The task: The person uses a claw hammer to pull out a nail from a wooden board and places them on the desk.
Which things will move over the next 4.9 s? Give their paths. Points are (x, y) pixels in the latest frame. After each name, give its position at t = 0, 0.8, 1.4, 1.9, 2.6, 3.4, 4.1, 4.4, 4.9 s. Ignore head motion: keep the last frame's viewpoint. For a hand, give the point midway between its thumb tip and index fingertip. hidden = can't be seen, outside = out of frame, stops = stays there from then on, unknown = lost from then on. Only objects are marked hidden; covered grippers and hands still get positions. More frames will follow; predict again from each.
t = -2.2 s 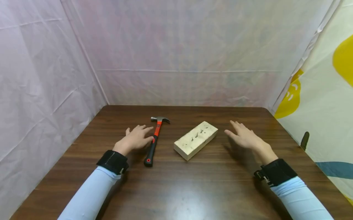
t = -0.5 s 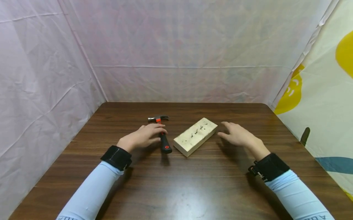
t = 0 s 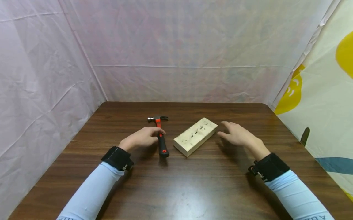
red and black claw hammer: (161, 134) (158, 132) (160, 125) (167, 124) (181, 129) (186, 137) (184, 135) (185, 134) (185, 132)
left hand: (161, 135) (161, 131) (162, 124) (169, 127) (179, 134) (182, 139) (182, 133) (181, 131) (178, 126)
right hand: (218, 127) (218, 127) (215, 123) (206, 117) (198, 116) (198, 120) stops

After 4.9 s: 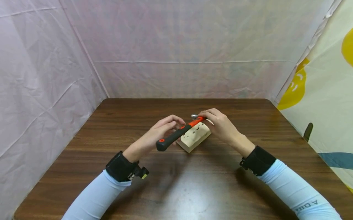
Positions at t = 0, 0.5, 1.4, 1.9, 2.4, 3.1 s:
red and black claw hammer: (186, 128) (185, 117) (184, 107) (183, 106) (183, 105) (179, 105)
left hand: (179, 123) (185, 123) (188, 115) (186, 112) (186, 113) (181, 113)
right hand: (199, 119) (195, 122) (190, 125) (188, 128) (191, 127) (213, 113)

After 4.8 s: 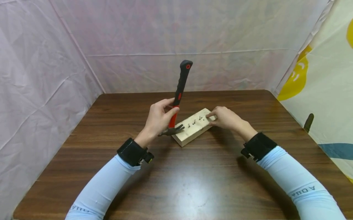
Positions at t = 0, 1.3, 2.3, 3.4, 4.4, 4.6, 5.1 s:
red and black claw hammer: (178, 98) (189, 97) (186, 96) (180, 96) stops
left hand: (178, 104) (186, 104) (186, 102) (180, 103) stops

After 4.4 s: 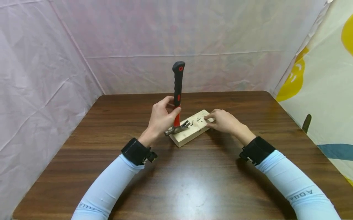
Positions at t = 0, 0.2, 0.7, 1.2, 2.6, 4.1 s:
red and black claw hammer: (178, 98) (178, 99) (177, 97) (175, 94) (174, 91) (175, 91)
right hand: (203, 122) (203, 123) (203, 122) (197, 115) (185, 120) (188, 119)

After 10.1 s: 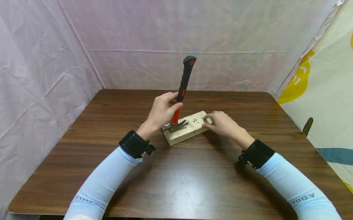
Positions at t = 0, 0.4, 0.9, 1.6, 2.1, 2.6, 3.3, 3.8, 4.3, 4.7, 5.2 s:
red and black claw hammer: (181, 94) (183, 95) (186, 95) (185, 94) (184, 94) (183, 94) (179, 94) (177, 95) (172, 95) (170, 96) (167, 97)
left hand: (182, 99) (183, 100) (184, 101) (185, 100) (185, 100) (183, 99) (180, 100) (179, 101) (176, 102) (174, 102) (171, 103)
right hand: (201, 123) (200, 123) (200, 123) (200, 123) (200, 123) (201, 123) (201, 123) (201, 123) (201, 122) (201, 120) (189, 118)

